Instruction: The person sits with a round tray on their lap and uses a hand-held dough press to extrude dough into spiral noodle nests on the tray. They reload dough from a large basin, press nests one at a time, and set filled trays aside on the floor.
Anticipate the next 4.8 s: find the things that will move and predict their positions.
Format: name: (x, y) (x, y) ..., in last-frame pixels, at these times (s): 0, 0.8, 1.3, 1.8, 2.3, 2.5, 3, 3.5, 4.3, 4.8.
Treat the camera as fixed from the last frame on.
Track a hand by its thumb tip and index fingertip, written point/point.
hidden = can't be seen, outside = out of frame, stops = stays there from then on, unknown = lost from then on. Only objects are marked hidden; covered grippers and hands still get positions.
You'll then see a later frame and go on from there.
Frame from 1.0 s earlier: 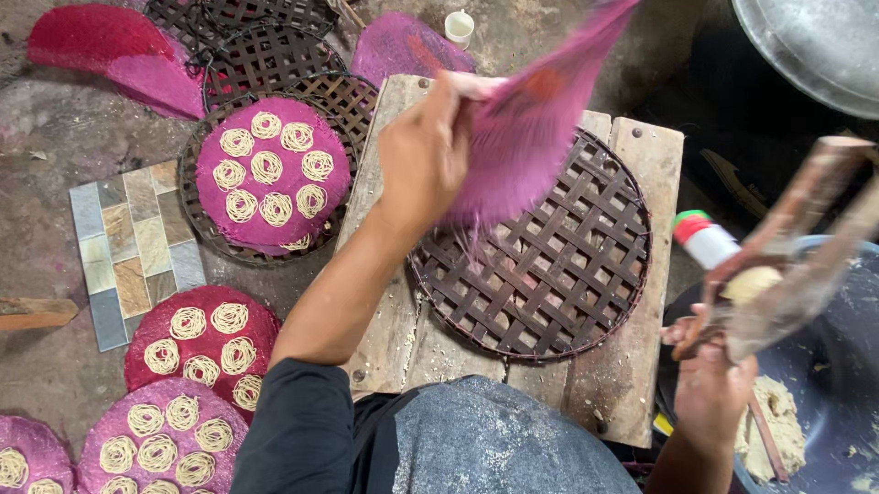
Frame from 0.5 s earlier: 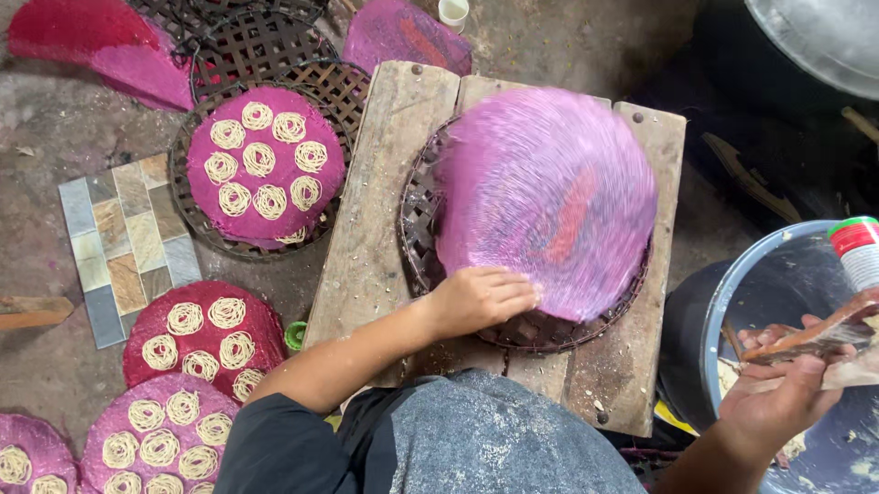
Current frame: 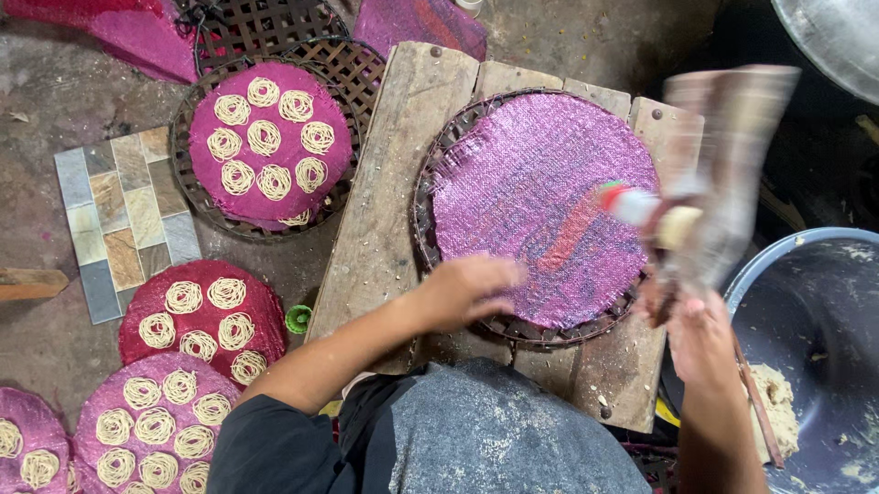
wooden hand-held dough press: (700, 213) (492, 212) (500, 206) (508, 178) (528, 170) (521, 171) (521, 140) (531, 127) (549, 116) (646, 198)
left hand: (506, 298)/(524, 267) (356, 132)/(396, 157) (356, 129)/(399, 156) (421, 131)/(471, 158) (465, 188)/(459, 165) (432, 80)/(452, 100) (435, 63)/(442, 91) (445, 46)/(451, 73) (487, 98)/(499, 118) (449, 172)/(466, 141)
right hand: (698, 304)/(655, 266) (530, 228)/(542, 254) (539, 221)/(563, 250) (549, 198)/(557, 190) (574, 190)/(566, 223) (570, 180)/(566, 230) (552, 149)/(561, 163) (570, 136)/(580, 146) (585, 137)/(579, 142) (689, 266)/(635, 278)

